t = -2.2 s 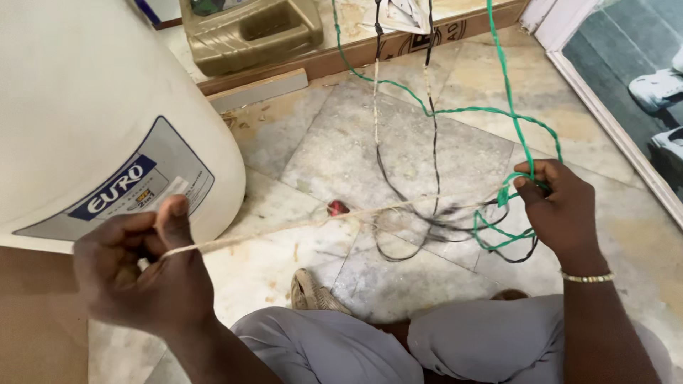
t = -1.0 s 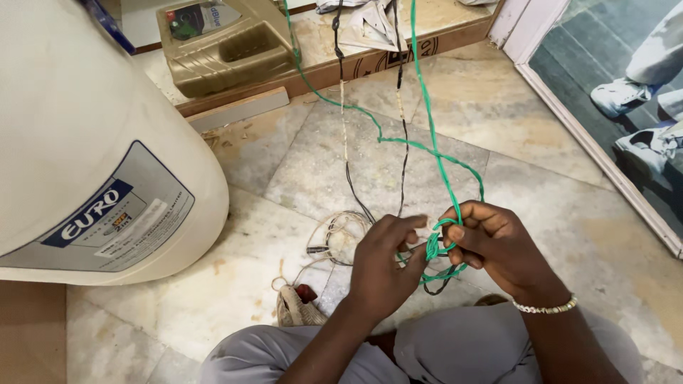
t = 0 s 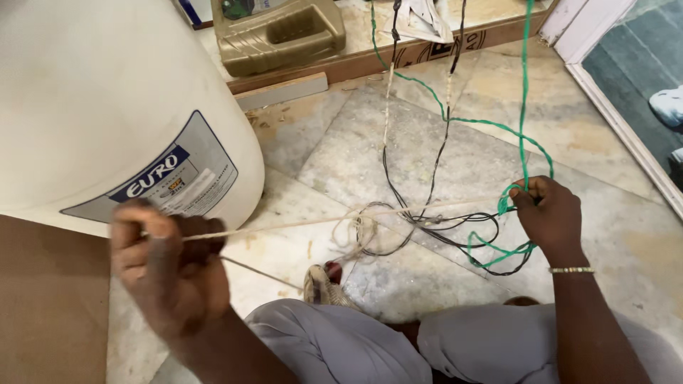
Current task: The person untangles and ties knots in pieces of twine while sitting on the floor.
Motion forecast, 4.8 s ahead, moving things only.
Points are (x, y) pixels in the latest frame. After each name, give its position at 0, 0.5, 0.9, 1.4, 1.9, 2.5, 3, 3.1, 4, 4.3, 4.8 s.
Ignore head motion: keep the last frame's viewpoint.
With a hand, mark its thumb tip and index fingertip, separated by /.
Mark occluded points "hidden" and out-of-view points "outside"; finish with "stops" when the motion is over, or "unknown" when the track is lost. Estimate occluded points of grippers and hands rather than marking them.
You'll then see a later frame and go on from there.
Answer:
off-white twine with red weight: (331, 221) (357, 233) (347, 242) (404, 209) (391, 192) (357, 239) (392, 236) (396, 252) (489, 197) (517, 216) (483, 257)
green twisted twine: (518, 190) (509, 193) (479, 207) (456, 209) (459, 203) (518, 172) (500, 197) (489, 206) (591, 143) (592, 159) (562, 180)
black cord: (427, 221) (424, 222) (413, 217) (420, 222) (424, 206) (433, 207) (427, 217) (419, 227) (456, 245) (526, 248) (473, 257)
left hand: (170, 226)/(165, 225) (318, 201)/(296, 184) (455, 234)/(449, 230) (394, 198)/(395, 198) (350, 182)/(353, 184) (213, 223)/(193, 217) (353, 217)/(337, 224) (360, 262)/(343, 272) (394, 205)/(382, 189) (519, 243)/(512, 208) (550, 294)/(511, 263)
right hand: (513, 191)/(518, 189) (515, 194)/(508, 197) (474, 210)/(474, 214) (446, 215)/(445, 221) (458, 208)/(454, 217) (530, 177)/(524, 176) (507, 199)/(498, 206) (501, 202)/(492, 212) (664, 137)/(624, 159) (641, 152)/(605, 169) (599, 193)/(548, 188)

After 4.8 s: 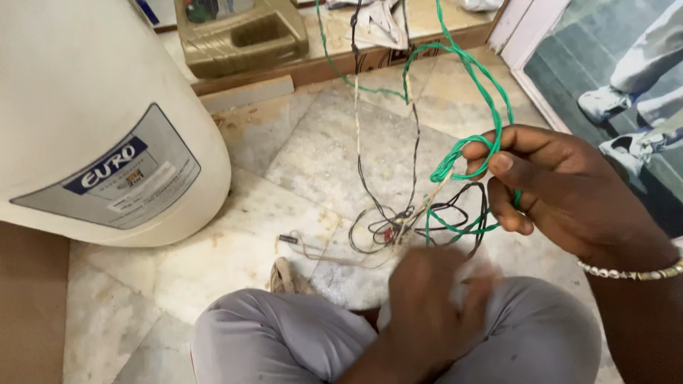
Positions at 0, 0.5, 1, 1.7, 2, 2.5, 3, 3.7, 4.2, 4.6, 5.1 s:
off-white twine with red weight: (418, 219) (419, 183) (430, 165) (333, 210) (399, 219) (399, 193) (408, 193) (418, 242) (336, 215) (393, 211) (396, 213)
green twisted twine: (478, 149) (574, 76) (583, 98) (500, 133) (460, 127) (413, 118) (409, 96) (426, 146) (437, 127) (411, 121) (423, 108)
black cord: (411, 219) (470, 177) (468, 170) (448, 185) (418, 158) (387, 139) (380, 137) (389, 174) (387, 168) (371, 160) (379, 156)
left hand: (472, 247)/(439, 221) (375, 232)/(380, 238) (372, 200)/(385, 213) (249, 245)/(250, 250) (370, 214)/(360, 190) (409, 207)/(391, 191) (406, 213)/(388, 194) (405, 298)/(405, 278) (250, 226)/(246, 231) (403, 225)/(392, 199) (392, 229)/(381, 207)
right hand: (502, 157)/(470, 158) (572, 65)/(582, 73) (573, 66)/(578, 79) (475, 153)/(473, 155) (453, 158)/(447, 166) (444, 174)/(438, 182) (474, 162)/(460, 166) (432, 174)/(441, 178) (462, 159)/(457, 167) (454, 167)/(445, 175) (473, 161)/(462, 167)

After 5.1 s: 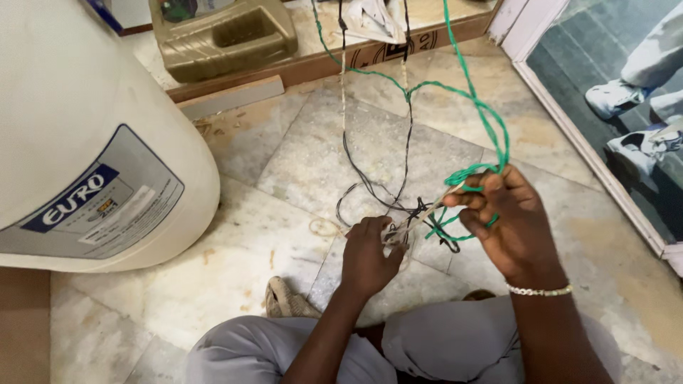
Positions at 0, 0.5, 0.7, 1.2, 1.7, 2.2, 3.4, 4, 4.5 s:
off-white twine with red weight: (403, 229) (405, 228) (398, 225) (481, 267) (403, 259) (412, 230) (406, 225) (387, 226) (414, 221)
green twisted twine: (480, 171) (480, 166) (479, 167) (427, 178) (427, 178) (427, 178) (452, 197) (456, 194) (442, 185)
black cord: (400, 208) (399, 214) (402, 214) (393, 200) (393, 200) (393, 200) (379, 218) (387, 218) (426, 220)
left hand: (400, 247)/(386, 223) (396, 241)/(393, 243) (386, 236)/(380, 242) (451, 306)/(460, 299) (387, 232)/(415, 243) (412, 253)/(418, 253) (394, 235)/(391, 242) (346, 234)/(345, 247) (418, 198)/(418, 195)
right hand: (496, 180)/(480, 184) (499, 171)/(493, 179) (489, 177)/(490, 179) (453, 217)/(420, 228) (421, 274)/(410, 278) (426, 227)/(414, 240) (445, 218)/(451, 228) (469, 209)/(463, 214) (427, 230)/(418, 224)

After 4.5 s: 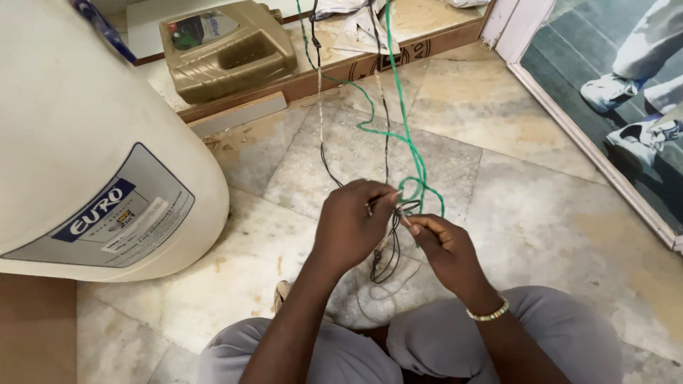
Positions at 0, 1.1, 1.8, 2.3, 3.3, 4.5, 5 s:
off-white twine with red weight: (397, 219) (395, 227) (396, 241) (375, 281) (375, 254) (403, 259) (429, 282)
green twisted twine: (416, 183) (415, 162) (388, 171) (376, 196) (376, 216) (396, 193) (410, 207)
black cord: (393, 213) (399, 204) (358, 207) stops
left hand: (395, 196)/(396, 194) (406, 171)/(396, 166) (384, 153)/(371, 155) (373, 251)/(386, 259) (378, 233)/(371, 232) (427, 310)/(424, 306) (443, 356)/(432, 338)
right hand: (412, 227)/(404, 223) (408, 252)/(397, 250) (413, 262)/(400, 262) (387, 329)/(390, 328) (382, 249)/(381, 256) (399, 260)/(387, 250) (399, 242)/(399, 237)

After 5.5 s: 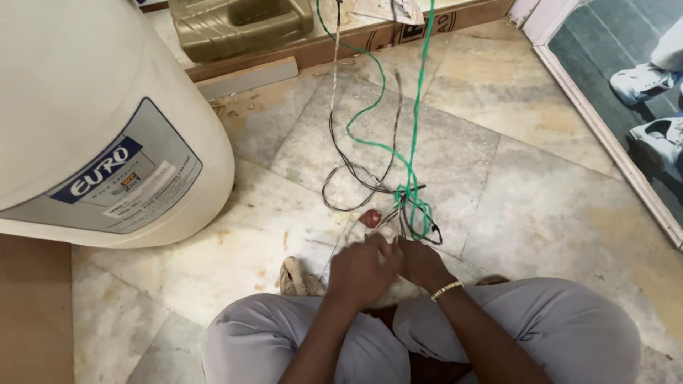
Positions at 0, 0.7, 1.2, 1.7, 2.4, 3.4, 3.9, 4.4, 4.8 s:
off-white twine with red weight: (390, 235) (403, 232) (405, 243) (393, 250) (405, 216) (395, 152) (359, 238) (387, 263) (394, 288)
left hand: (406, 267)/(390, 274) (411, 253)/(410, 244) (383, 228)/(375, 212) (275, 218)/(283, 226) (373, 70)/(364, 57) (372, 115)/(378, 108) (369, 113)/(366, 88) (393, 273)/(394, 274) (398, 312)/(388, 309)
right hand: (391, 250)/(397, 254) (403, 225)/(391, 235) (403, 223)/(395, 245) (417, 215)/(414, 221) (405, 275)/(414, 267) (400, 150)/(407, 148) (367, 257)/(376, 260) (404, 253)/(400, 251) (389, 254)/(386, 257)

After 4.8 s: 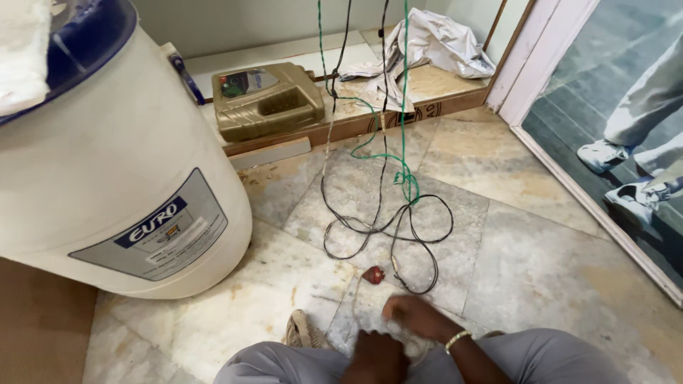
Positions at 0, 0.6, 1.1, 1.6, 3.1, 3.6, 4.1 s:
off-white twine with red weight: (400, 331) (422, 323) (391, 311) (394, 305) (373, 306) (387, 296) (382, 290)
left hand: (405, 355)/(396, 352) (380, 310)/(386, 312) (383, 286)/(389, 285) (335, 258)/(343, 262) (359, 257)/(365, 260) (335, 245)/(338, 243) (383, 277)/(387, 288)
right hand: (394, 297)/(391, 300) (479, 264)/(473, 263) (412, 293)/(406, 256) (429, 272)/(433, 271) (384, 290)/(378, 284) (422, 247)/(421, 241) (403, 248)/(399, 243)

